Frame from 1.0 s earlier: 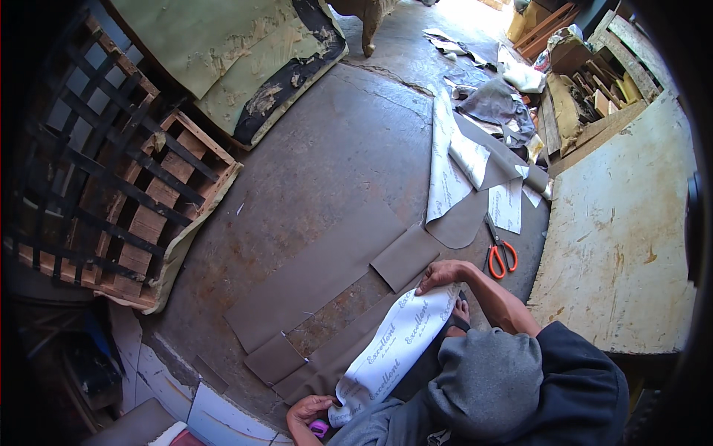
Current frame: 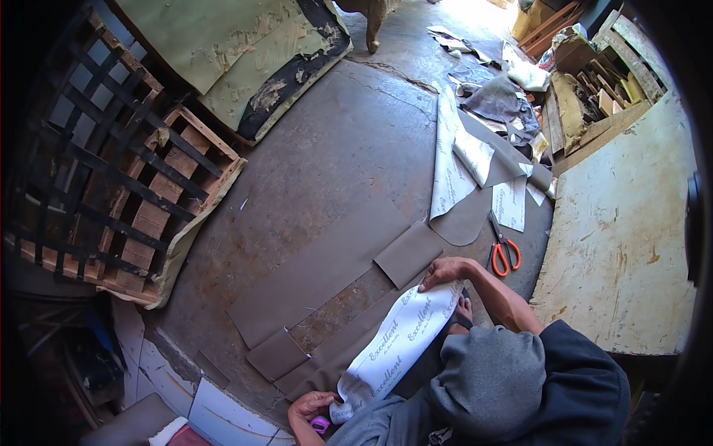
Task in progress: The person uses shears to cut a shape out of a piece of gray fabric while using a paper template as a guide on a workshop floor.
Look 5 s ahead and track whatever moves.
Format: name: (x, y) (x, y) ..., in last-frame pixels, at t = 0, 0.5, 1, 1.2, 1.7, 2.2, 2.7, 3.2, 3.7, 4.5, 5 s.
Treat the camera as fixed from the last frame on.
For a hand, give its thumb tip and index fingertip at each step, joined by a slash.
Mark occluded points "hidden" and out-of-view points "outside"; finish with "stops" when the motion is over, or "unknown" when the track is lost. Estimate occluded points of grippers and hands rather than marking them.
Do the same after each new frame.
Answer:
rounded fabric panel with white printed backing: (397, 346) (397, 346) (397, 345) (396, 345) (396, 346) (398, 346) (342, 305) (351, 300) (203, 314) (250, 296) (250, 296)
gray fabric strip with folded white ends: (495, 167) (495, 167) (495, 167) (495, 167) (495, 167) (495, 167) (495, 167) (495, 167) (502, 173) (359, 271) (264, 293)
left hand: (331, 396)/(340, 398) (331, 396)/(340, 398) (331, 396)/(341, 397) (331, 396)/(341, 398) (330, 395)/(340, 397) (332, 398)/(342, 397) (244, 340)/(236, 333) (257, 339)/(245, 339) (185, 340)/(165, 339) (277, 308)/(272, 304) (212, 341)/(198, 338)
right hand: (422, 289)/(427, 289) (423, 289)/(427, 289) (423, 289)/(427, 290) (423, 289)/(427, 289) (422, 288)/(427, 290) (423, 288)/(428, 290) (402, 211)/(404, 203) (423, 250)/(433, 230) (474, 176)/(487, 173) (450, 245)/(452, 229) (493, 266)/(502, 255)

